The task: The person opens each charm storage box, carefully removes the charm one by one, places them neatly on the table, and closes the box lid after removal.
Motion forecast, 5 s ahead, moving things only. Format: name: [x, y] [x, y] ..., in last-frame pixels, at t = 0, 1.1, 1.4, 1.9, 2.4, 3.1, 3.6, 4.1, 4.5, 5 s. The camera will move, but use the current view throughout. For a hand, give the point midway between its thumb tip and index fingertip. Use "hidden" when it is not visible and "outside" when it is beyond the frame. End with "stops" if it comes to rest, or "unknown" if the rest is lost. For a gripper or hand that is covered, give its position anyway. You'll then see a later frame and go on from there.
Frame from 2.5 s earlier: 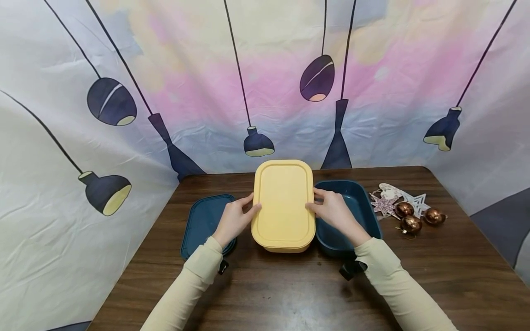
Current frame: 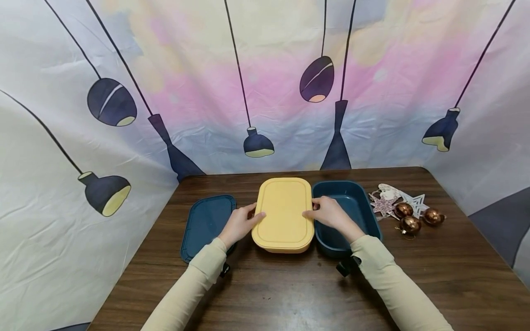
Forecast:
yellow box lid: [283, 212] [284, 211] [284, 210] [280, 213] [271, 213] stops
yellow storage box: [284, 250] [284, 250] [284, 250] [280, 249] [272, 248] stops
left hand: [255, 208] [258, 208] [257, 207] [252, 210] [244, 209] [242, 209] [242, 209] [242, 208] [237, 210] [218, 212]
right hand: [299, 213] [302, 212] [300, 212] [295, 213] [288, 212] [286, 208] [286, 208] [286, 207] [284, 209] [268, 214]

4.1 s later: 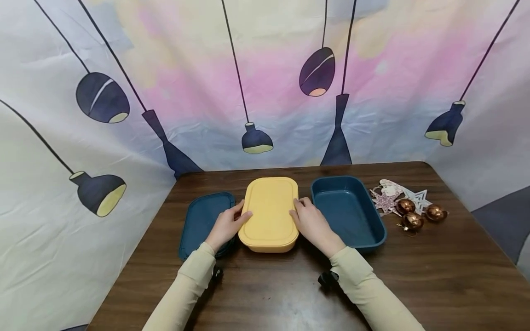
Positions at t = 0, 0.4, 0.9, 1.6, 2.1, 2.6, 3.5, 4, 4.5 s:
dark teal box lid: [206, 224] [206, 224] [206, 224] [206, 224] [206, 224] [208, 227] [209, 227] [209, 233] [210, 237]
left hand: [241, 206] [235, 208] [216, 210] [191, 212] [185, 212] [185, 212] [184, 208] [184, 212] [184, 216]
right hand: [286, 206] [284, 207] [268, 212] [225, 253] [221, 269] [219, 272] [222, 262] [225, 264] [226, 266]

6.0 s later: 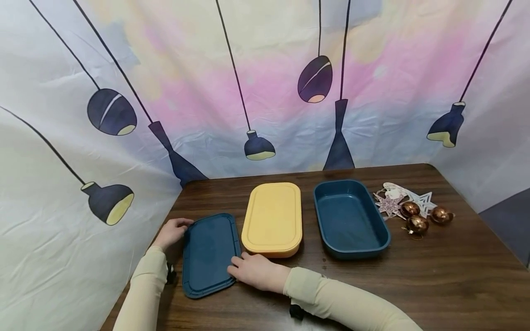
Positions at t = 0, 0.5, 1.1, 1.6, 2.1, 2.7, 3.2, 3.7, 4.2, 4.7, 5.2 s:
dark teal box lid: [211, 255] [206, 254] [196, 233] [191, 208] [185, 191] [196, 169] [218, 154] [229, 154] [236, 153] [256, 145] [286, 135]
left hand: [181, 226] [178, 226] [169, 211] [162, 194] [162, 190] [179, 192] [195, 191] [192, 178] [196, 175] [214, 167] [241, 160]
right hand: [227, 276] [224, 272] [216, 248] [215, 217] [217, 185] [235, 159] [253, 148] [263, 150] [270, 149] [290, 140] [319, 128]

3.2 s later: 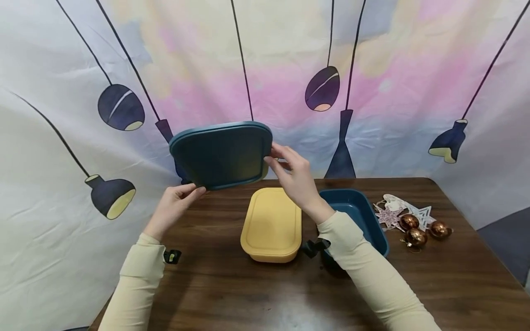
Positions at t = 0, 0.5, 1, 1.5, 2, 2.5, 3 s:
dark teal box lid: [223, 155] [233, 156] [240, 155] [261, 148] [290, 140] [329, 131] [342, 136]
left hand: [198, 191] [196, 177] [200, 175] [219, 167] [246, 162] [282, 152] [295, 150]
right hand: [258, 151] [268, 154] [274, 153] [294, 145] [324, 135] [364, 124] [377, 127]

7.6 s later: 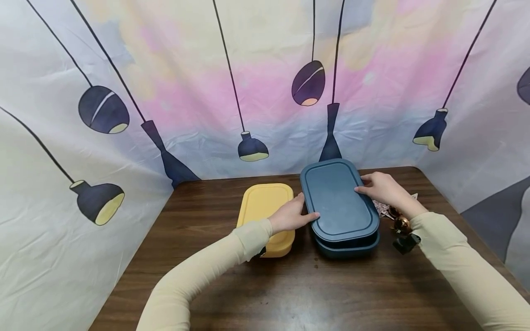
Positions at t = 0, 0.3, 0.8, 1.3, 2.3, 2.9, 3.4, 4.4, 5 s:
dark teal box lid: [339, 200] [339, 202] [342, 204] [343, 207] [343, 212] [342, 214] [342, 212] [342, 213] [336, 212]
left hand: [307, 201] [308, 204] [311, 206] [312, 208] [310, 222] [307, 222] [307, 221] [315, 218] [309, 227]
right hand: [352, 184] [353, 186] [356, 189] [356, 193] [357, 201] [355, 201] [355, 201] [355, 200] [349, 201]

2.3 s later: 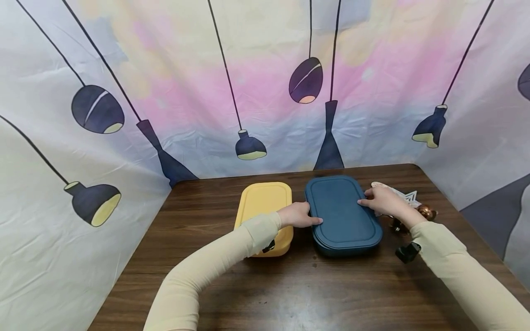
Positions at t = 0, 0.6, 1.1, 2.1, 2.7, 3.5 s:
dark teal box lid: [342, 211] [340, 213] [340, 211] [340, 212] [334, 211] [328, 211]
dark teal storage box: [346, 253] [346, 253] [346, 253] [346, 253] [346, 253] [332, 246]
right hand: [355, 199] [353, 200] [354, 200] [354, 199] [348, 200] [341, 198]

